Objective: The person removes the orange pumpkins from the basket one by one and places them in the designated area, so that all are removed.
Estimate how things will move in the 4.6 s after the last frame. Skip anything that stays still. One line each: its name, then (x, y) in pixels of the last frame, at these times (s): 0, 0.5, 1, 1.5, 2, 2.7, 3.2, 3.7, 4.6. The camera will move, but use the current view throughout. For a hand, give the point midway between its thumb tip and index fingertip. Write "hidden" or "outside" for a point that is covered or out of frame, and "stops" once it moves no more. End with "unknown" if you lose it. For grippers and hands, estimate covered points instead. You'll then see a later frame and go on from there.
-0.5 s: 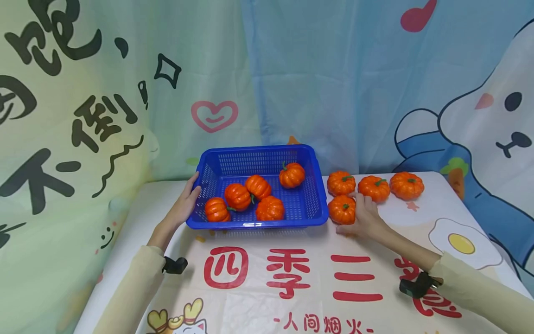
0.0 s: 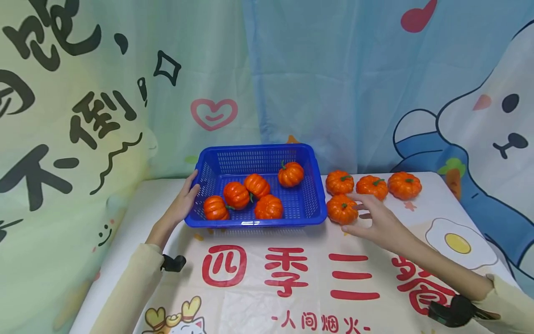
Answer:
small orange pumpkin: (269, 208) (269, 208) (269, 208) (269, 208) (269, 208) (266, 207) (278, 195) (345, 199) (401, 190)
right hand: (348, 210) (343, 220) (328, 227) (310, 227) (289, 198) (273, 204) (284, 192) (354, 194) (411, 189)

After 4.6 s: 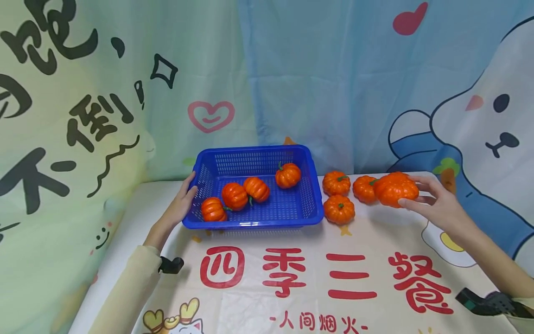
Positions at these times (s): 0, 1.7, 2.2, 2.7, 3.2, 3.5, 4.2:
small orange pumpkin: (396, 189) hidden hidden hidden (420, 203) (420, 203) (377, 211)

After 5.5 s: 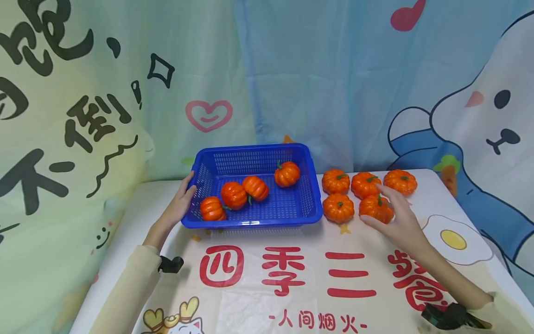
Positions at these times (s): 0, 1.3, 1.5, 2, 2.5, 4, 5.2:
small orange pumpkin: (234, 195) (234, 195) (233, 195) (231, 192) (295, 198) (423, 199) (425, 197)
right hand: (372, 199) (262, 193) (241, 192) (235, 191) (302, 200) (429, 197) (429, 195)

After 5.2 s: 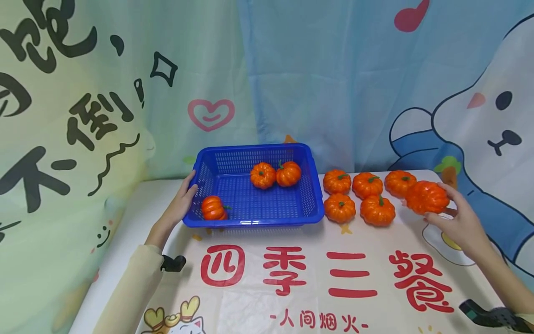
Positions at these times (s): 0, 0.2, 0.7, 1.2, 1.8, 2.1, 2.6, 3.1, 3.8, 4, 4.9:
small orange pumpkin: (427, 198) (430, 195) (432, 195) (436, 195) (429, 201) (426, 205) (418, 210) (413, 210) stops
right hand: (432, 196) (435, 193) (436, 193) (447, 190) (439, 192) (435, 199) (424, 207) (416, 207) (416, 208) (421, 205) (372, 216)

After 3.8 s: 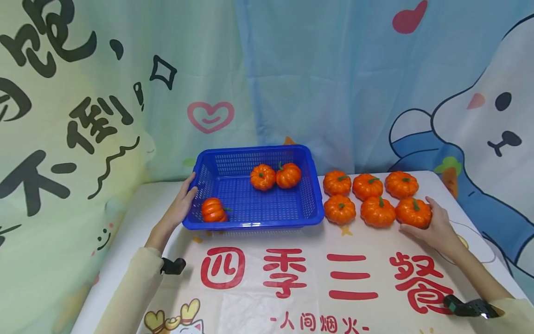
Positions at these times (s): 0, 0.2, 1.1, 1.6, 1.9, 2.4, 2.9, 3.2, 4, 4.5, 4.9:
right hand: (416, 209) (421, 206) (372, 217) (357, 223) (335, 218) (278, 176) (266, 176) (265, 175) stops

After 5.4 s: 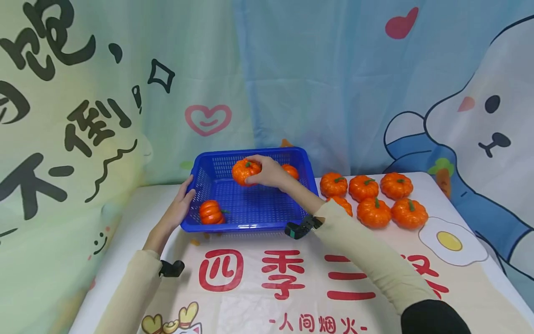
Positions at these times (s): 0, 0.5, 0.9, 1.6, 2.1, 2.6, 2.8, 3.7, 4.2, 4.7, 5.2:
small orange pumpkin: (246, 173) (269, 211) (302, 253) (345, 241) stops
right hand: (253, 170) (277, 208) (308, 249) (349, 239) (350, 238) (350, 239) (353, 237) (338, 253) (318, 259) (266, 240) (280, 172)

